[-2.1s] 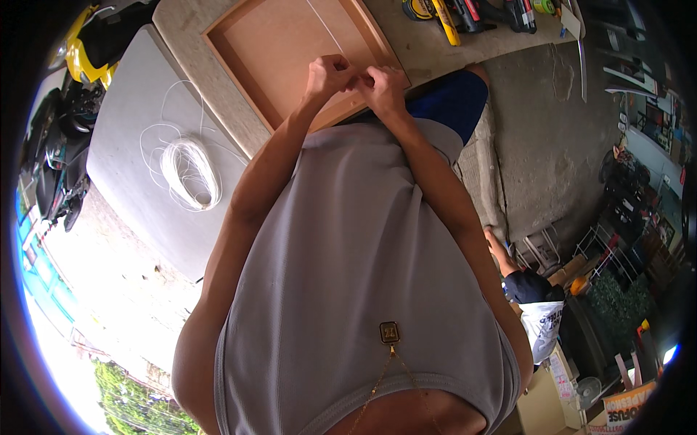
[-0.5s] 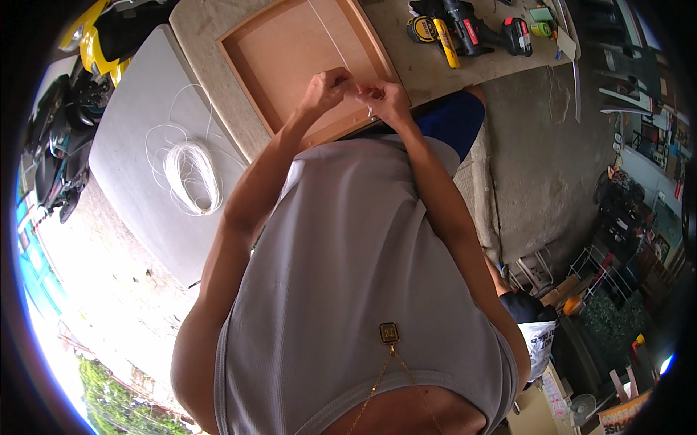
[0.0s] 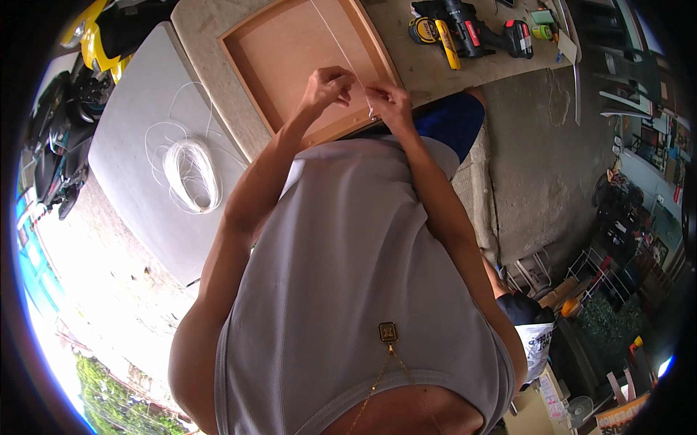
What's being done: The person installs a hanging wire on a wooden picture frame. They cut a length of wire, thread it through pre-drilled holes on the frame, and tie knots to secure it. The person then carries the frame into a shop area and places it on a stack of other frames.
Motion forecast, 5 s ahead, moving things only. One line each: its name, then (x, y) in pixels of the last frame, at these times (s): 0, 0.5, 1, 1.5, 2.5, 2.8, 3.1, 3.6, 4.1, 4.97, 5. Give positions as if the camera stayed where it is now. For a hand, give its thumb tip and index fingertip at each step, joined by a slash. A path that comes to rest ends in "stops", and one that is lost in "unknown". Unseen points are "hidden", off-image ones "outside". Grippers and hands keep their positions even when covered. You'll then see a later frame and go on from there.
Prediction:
right hand: (367, 91)/(364, 89) (371, 85)/(368, 86) (368, 90)/(378, 76) (359, 93)/(368, 70) (352, 92)/(361, 68) (358, 90)/(360, 64) (359, 87)/(360, 61) (362, 90)/(364, 82) (357, 88)/(362, 83) (355, 89)/(365, 91) (355, 90)/(365, 91)

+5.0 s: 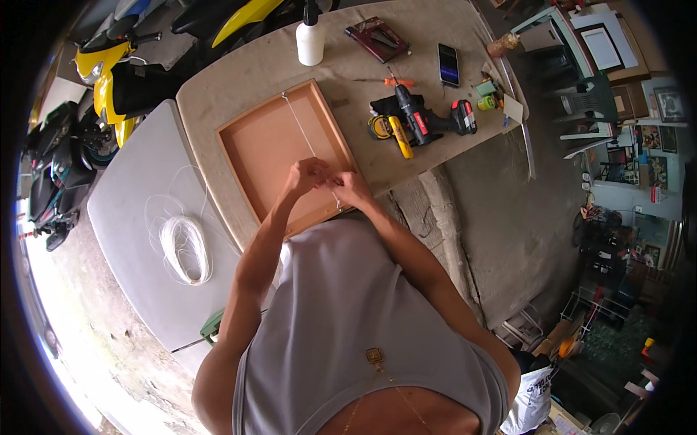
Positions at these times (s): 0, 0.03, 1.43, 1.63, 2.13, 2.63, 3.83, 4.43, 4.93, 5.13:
small piece of tape: hidden hidden hidden hidden (253, 303) (266, 249) (321, 186) (325, 182) stops
left hand: (323, 173)/(326, 165) (322, 174)/(325, 165) (320, 190)/(306, 189) (317, 248)/(306, 248) (295, 310)/(292, 309) (273, 238)/(269, 229) (322, 179)/(319, 178) (324, 177)/(320, 179) (323, 176)/(324, 175) (323, 176)/(325, 171)
right hand: (326, 182)/(335, 184) (327, 183)/(336, 184) (256, 272)/(253, 268) (232, 309)/(231, 300) (255, 303)/(254, 300) (295, 240)/(296, 237) (323, 184)/(314, 193) (325, 184)/(329, 175) (331, 179)/(345, 170) (323, 186)/(335, 174)

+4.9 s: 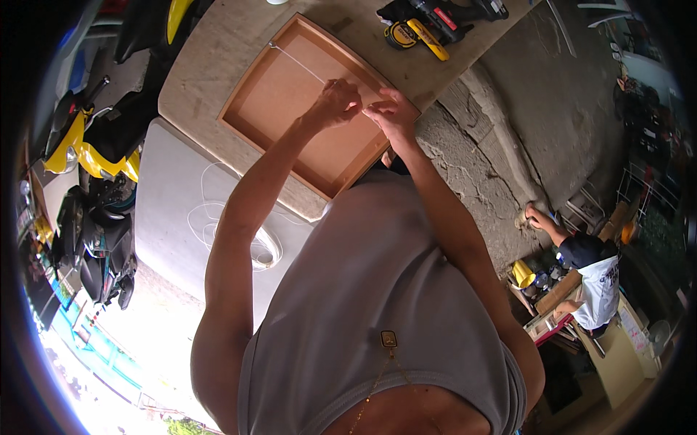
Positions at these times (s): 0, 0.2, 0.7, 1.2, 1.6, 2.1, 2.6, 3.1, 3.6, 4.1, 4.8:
black wooden picture frame with certificate: (314, 107) (314, 107) (314, 107) (314, 107) (314, 107) (314, 107) (314, 107) (314, 107) (314, 107) (312, 122) (343, 203)
left hand: (356, 109)/(356, 107) (355, 107)/(355, 101) (355, 109)/(353, 107) (357, 109)/(356, 105) (355, 108)/(353, 109) (357, 105)/(355, 104) (358, 107)/(357, 104) (355, 107)/(352, 107) (354, 98)/(348, 90) (285, 81)/(290, 89) (335, 345)/(305, 284)
right hand: (367, 110)/(378, 93) (360, 120)/(369, 103) (363, 116)/(365, 94) (366, 112)/(378, 95) (367, 123)/(362, 104) (359, 114)/(355, 88) (363, 112)/(376, 93) (364, 118)/(370, 98) (360, 111)/(358, 92) (490, 112)/(505, 99) (505, 132)/(501, 122)

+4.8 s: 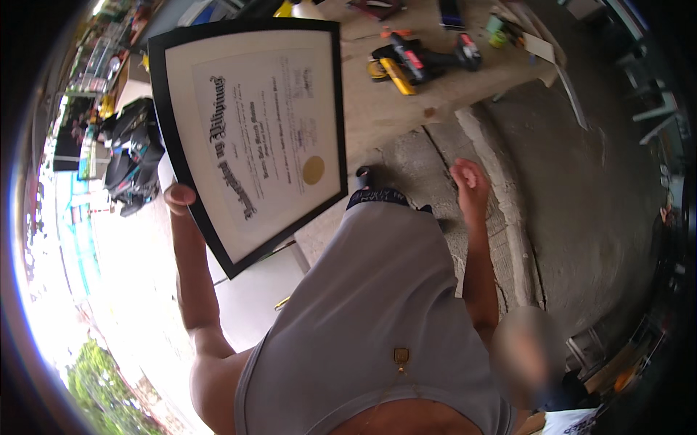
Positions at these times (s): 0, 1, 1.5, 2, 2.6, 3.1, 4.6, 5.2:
black wooden picture frame with certificate: (259, 136) (632, 196) (667, 203) hidden hidden hidden hidden hidden
left hand: (187, 195)/(204, 147) (630, 140)/(629, 143) (665, 135)/(662, 146) unknown
right hand: (456, 169)/(456, 161) (626, 276)/(623, 263) (667, 258)/(665, 246) unknown

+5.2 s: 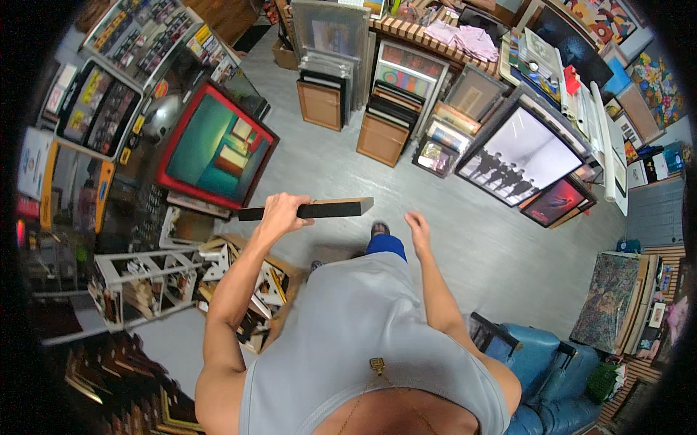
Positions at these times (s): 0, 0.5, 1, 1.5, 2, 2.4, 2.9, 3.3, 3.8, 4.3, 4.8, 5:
black wooden picture frame with certificate: (307, 209) (299, 119) (311, 115) (313, 116) (313, 116) (315, 108) stops
left hand: (311, 222)/(308, 207) (299, 118)/(304, 110) (311, 112)/(318, 111) (315, 110)/(321, 110) (316, 110)/(322, 109) (316, 105)/(320, 97) (331, 172)/(326, 173) (404, 177)/(419, 160) (285, 153)/(284, 150) (520, 191)/(539, 178) (609, 200)/(621, 155) (641, 177)/(653, 143)
right hand: (405, 222)/(406, 219) (411, 194)/(410, 198) (318, 204)/(321, 210) (317, 140)/(318, 150) (318, 150)/(320, 161) (329, 174)/(329, 183) (354, 250)/(353, 255) (398, 152)/(401, 151) (354, 305)/(346, 305) (472, 245)/(470, 245) (504, 278)/(499, 278) (527, 279)/(523, 279)

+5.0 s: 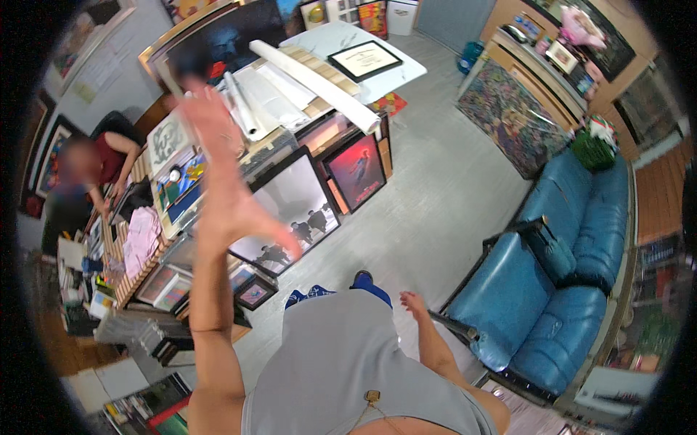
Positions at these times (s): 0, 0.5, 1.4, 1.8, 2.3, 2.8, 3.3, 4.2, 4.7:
left hand: (279, 183)/(213, 112) (262, 199)/(89, 229) (331, 384)/(317, 379) outside outside outside outside (300, 430)/(289, 410) (249, 414)/(238, 399)
right hand: (407, 294)/(406, 295) (396, 240)/(397, 242) (322, 395)/(322, 393) outside outside outside outside (277, 412)/(282, 418) (234, 401)/(238, 402)

